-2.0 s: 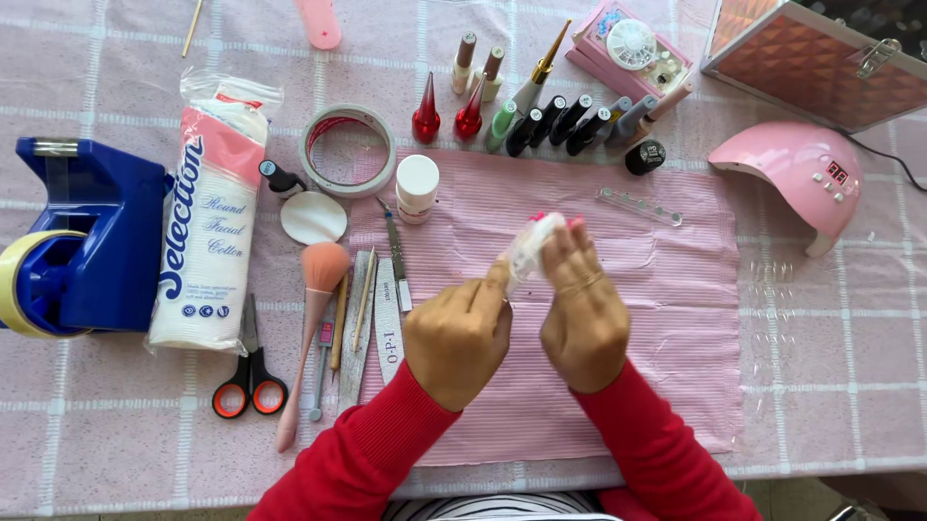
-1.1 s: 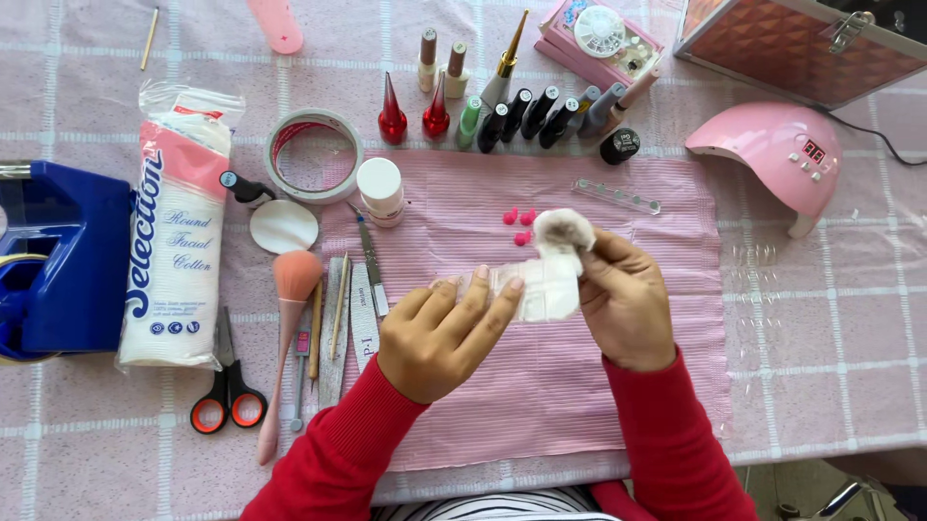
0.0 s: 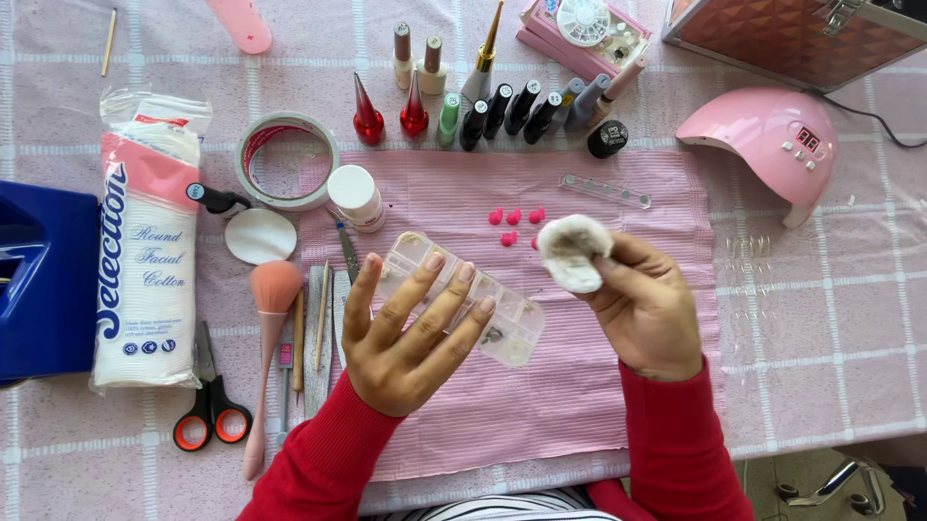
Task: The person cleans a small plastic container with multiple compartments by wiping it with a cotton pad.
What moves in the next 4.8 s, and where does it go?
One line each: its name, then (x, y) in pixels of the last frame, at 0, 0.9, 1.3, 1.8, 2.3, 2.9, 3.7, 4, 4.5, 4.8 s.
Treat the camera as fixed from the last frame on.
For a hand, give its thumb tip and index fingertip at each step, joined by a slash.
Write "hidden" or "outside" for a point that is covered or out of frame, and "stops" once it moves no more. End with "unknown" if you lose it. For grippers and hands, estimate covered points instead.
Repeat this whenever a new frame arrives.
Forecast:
clear plastic compartment box: (461, 298) (464, 246) (472, 258) (491, 269) (459, 266) (484, 282) (517, 284) (484, 264) stops
used white cotton pad: (574, 250) (518, 265) (482, 265) (607, 209) (525, 251) (562, 231) (579, 232) (506, 245) (506, 247) (505, 254)
left hand: (471, 318)/(499, 304) (469, 286)/(444, 228) (468, 303)/(462, 245) (463, 312)/(486, 275) (458, 295)/(487, 276) (466, 311)/(499, 293) (514, 322)/(515, 285) (497, 302)/(497, 259) (463, 271)/(483, 250) (450, 270)/(476, 247)
right hand: (606, 261)/(591, 229) (521, 280)/(514, 258) (498, 298)/(466, 283) (626, 227)/(624, 202) (543, 287)/(518, 274) (598, 247)/(589, 227) (573, 249)/(590, 232) (521, 284)/(496, 267) (521, 288)/(488, 277) (526, 302)/(485, 294)

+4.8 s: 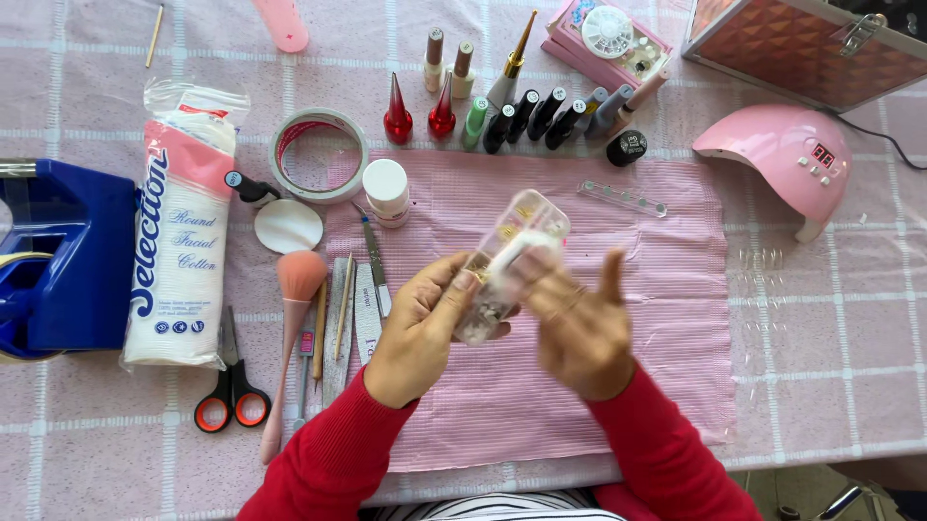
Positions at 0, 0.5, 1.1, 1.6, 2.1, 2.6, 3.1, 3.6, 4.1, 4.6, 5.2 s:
clear plastic compartment box: (505, 265) (508, 269) (508, 277) (515, 282) (524, 278) (518, 274) (520, 295) (519, 303) (520, 299) (532, 309) (548, 313)
used white cotton pad: (521, 258) (517, 271) (617, 224) (609, 235) (573, 226) (596, 233) (582, 251) (571, 271) (570, 270) (604, 273) (634, 258)
left hand: (466, 271)/(492, 250) (464, 272)/(490, 256) (479, 286)/(500, 268) (491, 296)/(504, 272) (509, 315)/(515, 273) (491, 308)/(500, 267) (502, 321)/(512, 282) (502, 323)/(517, 287) (497, 322)/(512, 295) (505, 324)/(520, 300) (510, 333)/(524, 303)
right hand: (539, 305)/(500, 295) (537, 323)/(496, 313) (648, 238)/(645, 208) (640, 255)/(641, 223) (570, 267)/(542, 249) (607, 284)/(580, 266) (631, 277)/(628, 255) (571, 266)/(584, 242) (580, 263)/(571, 244) (608, 263)/(591, 261) (638, 255)/(613, 253)

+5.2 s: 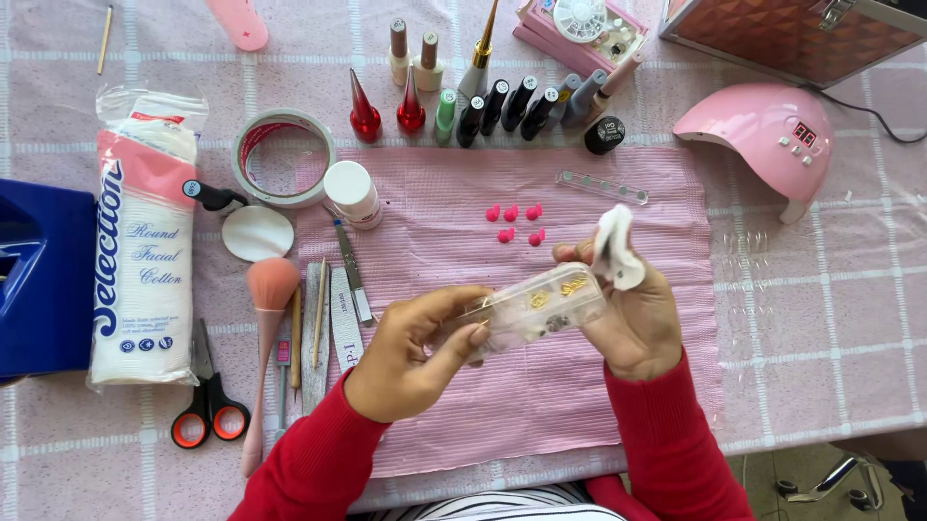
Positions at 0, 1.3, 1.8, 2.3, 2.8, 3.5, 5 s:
clear plastic compartment box: (529, 308) (533, 311) (500, 297) (497, 284) (468, 271) (468, 274) (472, 288)
used white cotton pad: (616, 247) (594, 257) (600, 255) (581, 239) (595, 231) (500, 232) (586, 217)
left hand: (488, 331)/(502, 300) (500, 324)/(516, 309) (488, 330)/(509, 313) (476, 306)/(464, 239) (467, 307)/(453, 254) (469, 311)/(463, 238) (441, 281)/(469, 252)
right hand: (619, 244)/(593, 243) (611, 244)/(587, 245) (622, 234)/(559, 236) (564, 264)/(556, 239) (604, 234)/(597, 213) (513, 276)/(482, 259) (613, 232)/(615, 203)

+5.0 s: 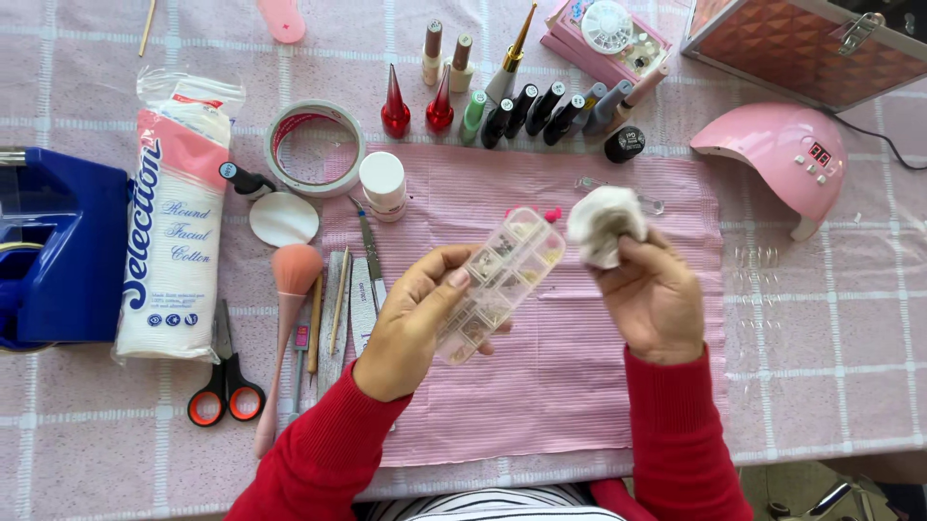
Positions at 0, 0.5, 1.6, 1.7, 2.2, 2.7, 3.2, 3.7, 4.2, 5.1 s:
clear plastic compartment box: (495, 285) (490, 261) (479, 256) (498, 271) (494, 294) (494, 288) (479, 270) (464, 259) (458, 253) (471, 271)
used white cotton pad: (605, 224) (533, 276) (494, 324) (504, 313) (496, 323) (511, 292) (489, 322) (496, 318) (500, 324) (523, 303)
left hand: (467, 276)/(492, 251) (479, 287)/(465, 238) (466, 273)/(451, 242) (475, 281)/(464, 247) (480, 294)/(469, 281) (482, 292)/(472, 280) (470, 275)/(458, 264) (465, 277)/(441, 264) (465, 282)/(438, 269) (471, 285)/(455, 267)
right hand: (631, 241)/(635, 212) (547, 289)/(529, 267) (522, 347)/(486, 329) (536, 345)/(497, 328) (518, 356)/(479, 337) (540, 319)/(503, 310) (482, 340)/(484, 336) (491, 324)/(489, 327) (492, 331)/(493, 337) (548, 308)/(538, 306)

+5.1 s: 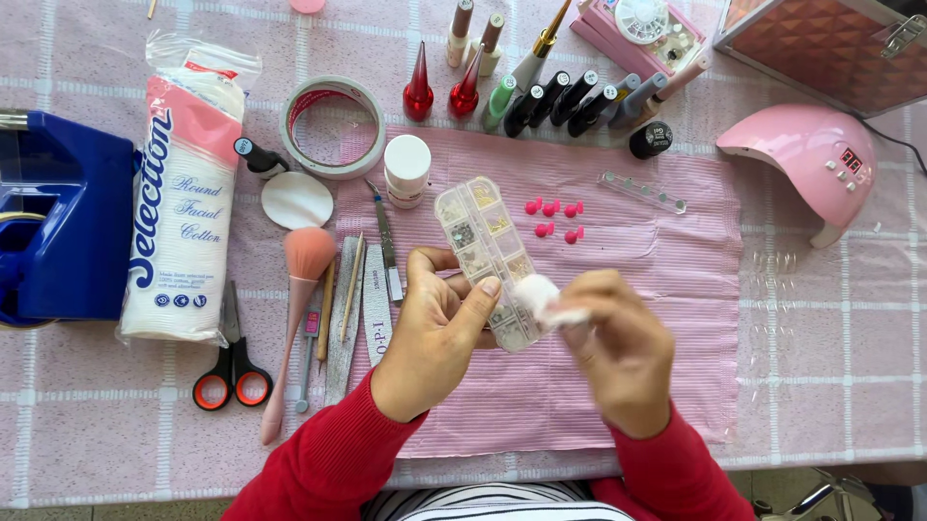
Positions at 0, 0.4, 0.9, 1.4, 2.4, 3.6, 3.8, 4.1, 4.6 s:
clear plastic compartment box: (491, 265) (490, 260) (488, 258) (508, 283) (515, 294) (510, 295) (508, 297) (515, 281) (539, 303)
used white cotton pad: (545, 301) (518, 328) (522, 330) (595, 273) (542, 277) (515, 308) (539, 276) (494, 344) (605, 231)
left hand: (492, 280)/(474, 259) (489, 280)/(466, 265) (485, 278)/(458, 264) (499, 292)/(482, 270) (478, 263)/(506, 253) (400, 248)/(511, 254) (417, 250)/(515, 257) (407, 244)/(505, 246) (544, 327)/(539, 262)
right hand: (571, 308)/(560, 304) (503, 350)/(506, 341) (507, 336)/(519, 335) (620, 258)/(598, 251) (540, 310)/(536, 276) (522, 356)/(493, 330) (538, 311)/(523, 280) (510, 380)/(477, 357) (650, 236)/(614, 219)

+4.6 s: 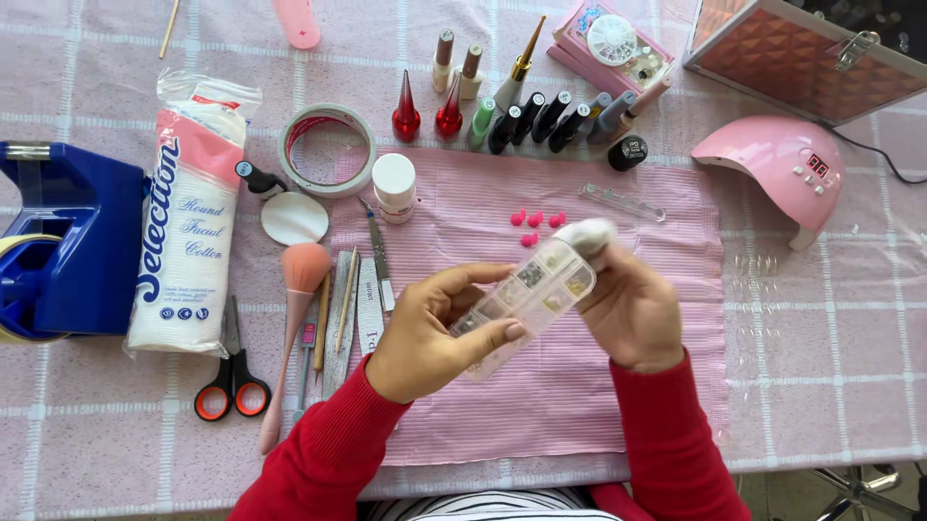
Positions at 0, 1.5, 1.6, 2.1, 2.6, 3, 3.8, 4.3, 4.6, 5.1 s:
clear plastic compartment box: (521, 305) (556, 308) (568, 311) (609, 293) (627, 274) (569, 228) (611, 248) (565, 199) (589, 257) (588, 230)
used white cotton pad: (585, 237) (626, 272) (647, 279) (685, 269) (698, 242) (683, 241) (692, 181) (520, 264) (654, 178) (539, 259)
left hand: (527, 327)/(520, 267) (555, 331)/(550, 269) (566, 328)/(557, 267) (603, 313)/(599, 236) (621, 308)/(627, 225) (566, 262)/(548, 166) (548, 228)/(587, 190) (415, 235)/(528, 152) (489, 271)/(579, 208) (461, 241)/(569, 189)
right hand: (627, 241)/(592, 226) (610, 307)/(603, 255) (617, 308)/(611, 263) (681, 284)/(648, 235) (699, 276)/(666, 218) (745, 229)/(687, 227) (732, 224)/(745, 176) (531, 315)/(484, 284) (634, 220)/(604, 186) (560, 312)/(501, 285)

